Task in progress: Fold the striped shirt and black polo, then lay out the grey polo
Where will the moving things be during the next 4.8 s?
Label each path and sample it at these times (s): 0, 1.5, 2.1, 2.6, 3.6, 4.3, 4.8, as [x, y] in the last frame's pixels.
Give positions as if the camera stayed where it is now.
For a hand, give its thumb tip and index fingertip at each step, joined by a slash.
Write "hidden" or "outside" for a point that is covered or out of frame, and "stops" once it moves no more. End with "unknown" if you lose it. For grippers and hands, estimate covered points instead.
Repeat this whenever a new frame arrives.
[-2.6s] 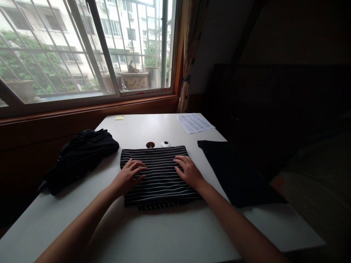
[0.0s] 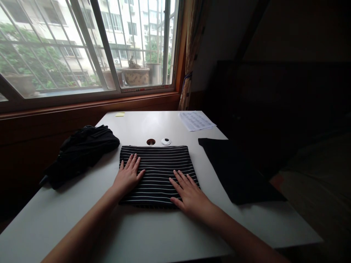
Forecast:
left hand: [145, 170]/[141, 158] [130, 152]/[128, 145] [129, 151]/[127, 146] [122, 149]/[124, 145] [124, 150]/[120, 142] [130, 147]/[132, 143] [139, 153]/[138, 152]
right hand: [171, 200]/[169, 179] [183, 154]/[186, 147] [187, 152]/[187, 147] [187, 152]/[186, 148] [187, 152]/[186, 149] [174, 174]/[170, 163] [176, 198]/[174, 198]

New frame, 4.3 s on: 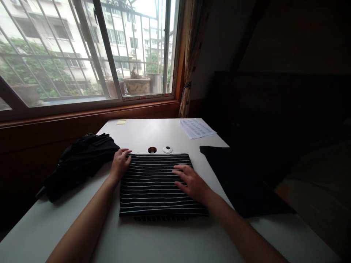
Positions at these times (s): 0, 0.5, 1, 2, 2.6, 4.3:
black shirt with white stripes: [160, 185] [160, 187] [175, 201] [177, 203] [207, 200] [238, 173]
left hand: [131, 156]/[133, 151] [140, 162]/[139, 161] [138, 220]/[130, 224] [162, 186]/[159, 166] [184, 186]/[178, 161] [237, 175]/[214, 162]
right hand: [177, 184]/[172, 173] [180, 211]/[178, 211] [206, 178]/[199, 175] [199, 198]/[202, 179] [231, 190]/[224, 172] [260, 166]/[257, 159]

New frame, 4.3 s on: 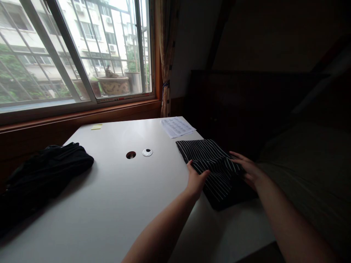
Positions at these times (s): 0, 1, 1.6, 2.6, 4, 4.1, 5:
black shirt with white stripes: [213, 168] [214, 174] [216, 174] stops
left hand: [211, 171]/[191, 160] [222, 225]/[225, 216] [153, 207]/[161, 208] [139, 201]/[146, 196] stops
right hand: [230, 159]/[229, 152] [222, 171]/[219, 164] [201, 186]/[200, 169] [186, 176]/[185, 165] [182, 149]/[179, 146] [191, 150]/[188, 145] [178, 153]/[180, 143]

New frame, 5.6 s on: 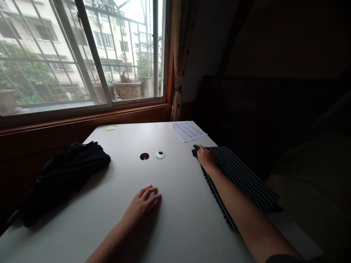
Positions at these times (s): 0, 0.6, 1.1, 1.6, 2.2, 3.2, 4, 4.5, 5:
black shirt with white stripes: [235, 180] [233, 182] [229, 182] [232, 183] [236, 181] [239, 187] [232, 187] [232, 185] [230, 185]
left hand: [155, 203]/[161, 197] [156, 205]/[163, 198] [202, 219]/[204, 197] [229, 211]/[224, 193] [232, 200]/[236, 195] [230, 214]/[236, 207] [176, 218]/[180, 222] [178, 216]/[181, 221] [178, 219]/[182, 223]
right hand: [199, 150]/[199, 146] [210, 170]/[209, 162] [256, 187]/[261, 184] [259, 184]/[263, 181] [265, 175]/[267, 170] unknown

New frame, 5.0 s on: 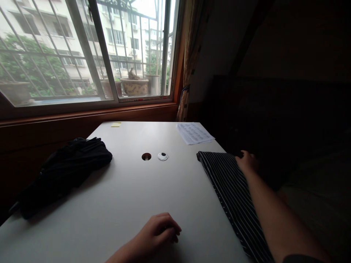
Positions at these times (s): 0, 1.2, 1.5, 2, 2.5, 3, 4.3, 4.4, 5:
black shirt with white stripes: [237, 196] [243, 190] [243, 195] stops
black polo shirt: [70, 167] [70, 167] [70, 167] [70, 167] [70, 167] [67, 168] [149, 203] [149, 203] [156, 195]
left hand: [177, 231]/[181, 236] [176, 235]/[183, 237] [177, 236]/[184, 239] [177, 239]/[185, 240] [133, 186]/[141, 182] [96, 163]/[97, 155] [116, 192]/[119, 180] [113, 191]/[115, 178] [120, 195]/[118, 180]
right hand: [237, 155]/[240, 151] [198, 153]/[196, 150] [190, 164]/[189, 158] [184, 167]/[185, 159] [179, 183]/[180, 171] unknown

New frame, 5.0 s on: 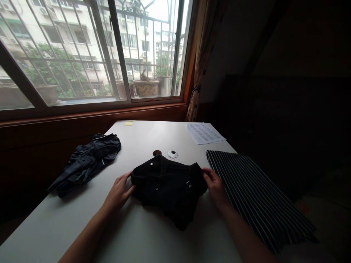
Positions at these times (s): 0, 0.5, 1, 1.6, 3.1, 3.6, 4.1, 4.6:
black polo shirt: [167, 187] [173, 187] [176, 188] [165, 192] [165, 205] [171, 170] [170, 168] [163, 175]
left hand: [134, 185]/[133, 172] [141, 194]/[140, 182] [134, 182]/[135, 182] [120, 174]/[117, 174] unknown
right hand: [203, 173]/[201, 170] [216, 169]/[216, 167] [224, 168]/[224, 166] [226, 168]/[227, 166] [256, 153]/[250, 151] [194, 163]/[195, 161] [182, 208]/[179, 200] [178, 221]/[171, 194]

